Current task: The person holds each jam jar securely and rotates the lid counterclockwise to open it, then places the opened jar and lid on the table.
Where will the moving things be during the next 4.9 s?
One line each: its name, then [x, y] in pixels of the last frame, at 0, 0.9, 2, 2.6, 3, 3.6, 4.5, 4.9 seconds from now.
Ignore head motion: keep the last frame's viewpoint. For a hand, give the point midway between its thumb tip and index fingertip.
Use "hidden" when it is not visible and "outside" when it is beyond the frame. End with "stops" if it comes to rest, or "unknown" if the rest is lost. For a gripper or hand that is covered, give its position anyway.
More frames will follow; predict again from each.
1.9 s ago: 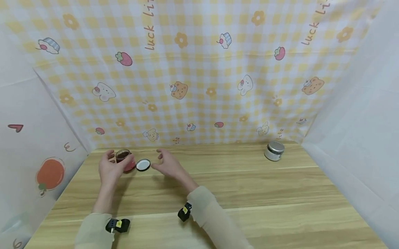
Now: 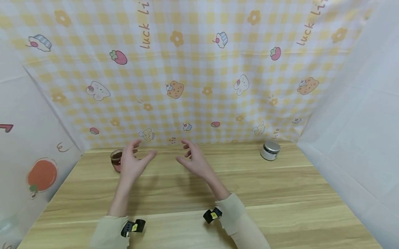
left hand: [145, 146] [161, 147] [180, 149] [192, 152] [198, 153] [205, 154] [217, 157] [221, 159]
right hand: [176, 149] [189, 148] [209, 147] [221, 144] [229, 142] [244, 139] [264, 140] [267, 142]

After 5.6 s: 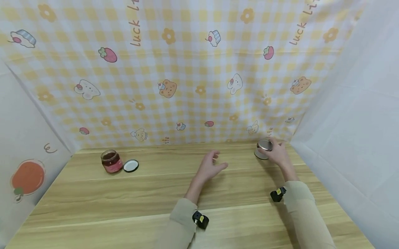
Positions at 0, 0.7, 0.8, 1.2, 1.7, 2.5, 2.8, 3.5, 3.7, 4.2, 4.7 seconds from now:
jam jar with white and blue label: [262, 152] [262, 154] [262, 154] [261, 155] [258, 153] [250, 153] [248, 153] [242, 153] [238, 153] [232, 153] [226, 154]
silver metal jar lid: [265, 145] [264, 146] [264, 146] [263, 147] [261, 146] [254, 144] [252, 145] [245, 146] [242, 146] [236, 146] [232, 147]
left hand: [222, 159] [230, 161] [231, 161] [237, 161] [246, 159] [252, 152] [251, 150] [247, 150] [245, 151] [241, 151] [235, 151]
right hand: [263, 144] [261, 146] [262, 147] [261, 148] [259, 146] [252, 146] [250, 146] [242, 146] [240, 145] [234, 146] [228, 146]

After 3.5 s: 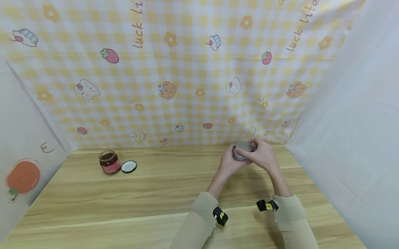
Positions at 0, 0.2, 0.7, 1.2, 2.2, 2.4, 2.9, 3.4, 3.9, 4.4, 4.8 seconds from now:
jam jar with white and blue label: [241, 154] [238, 153] [233, 153] [228, 154] [211, 156] [207, 157] [199, 159] [191, 162] [188, 163] [188, 166] [189, 170]
silver metal jar lid: [244, 147] [241, 147] [236, 147] [232, 148] [214, 149] [210, 150] [202, 152] [194, 155] [191, 156] stops
left hand: [245, 152] [242, 152] [239, 153] [233, 153] [217, 156] [212, 157] [204, 159] [196, 162] [193, 164] [194, 167] [193, 170]
right hand: [240, 148] [238, 147] [232, 148] [227, 148] [210, 150] [205, 151] [197, 154] [188, 157] [185, 158] [185, 159] [186, 161]

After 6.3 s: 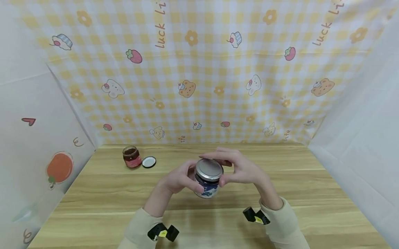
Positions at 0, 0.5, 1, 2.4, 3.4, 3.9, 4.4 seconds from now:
jam jar with white and blue label: [207, 182] [206, 168] [204, 159] [205, 163] [206, 168] [207, 169] [204, 166]
silver metal jar lid: [209, 169] [209, 157] [211, 152] [215, 158] [215, 163] [216, 161] [217, 158]
left hand: [208, 181] [210, 168] [211, 160] [212, 165] [213, 173] [212, 174] [210, 169]
right hand: [208, 170] [210, 152] [208, 153] [209, 161] [209, 166] [210, 164] [213, 159]

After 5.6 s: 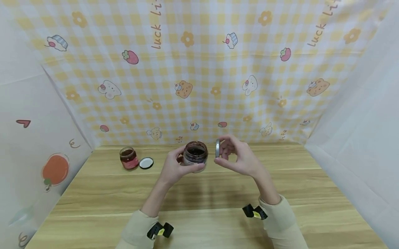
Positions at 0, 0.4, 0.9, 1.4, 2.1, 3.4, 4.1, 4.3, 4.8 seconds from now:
jam jar with white and blue label: [195, 156] [193, 155] [190, 155] [183, 154] [176, 155] [167, 161] stops
silver metal jar lid: [218, 149] [217, 148] [214, 149] [208, 152] [202, 155] [191, 165] [188, 166] [186, 166] [183, 167]
left hand: [198, 156] [196, 155] [193, 155] [186, 153] [178, 153] [167, 160] [166, 161] stops
right hand: [214, 152] [213, 151] [210, 151] [205, 154] [198, 157] [188, 166] [186, 167] [184, 168] [182, 170]

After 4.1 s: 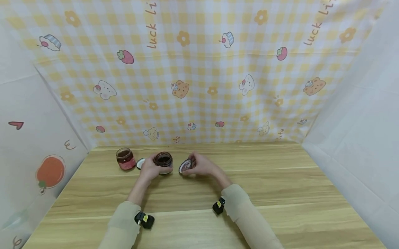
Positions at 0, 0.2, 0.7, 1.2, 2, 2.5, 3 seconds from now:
silver metal jar lid: [185, 166] [184, 166] [181, 167] [180, 163] stops

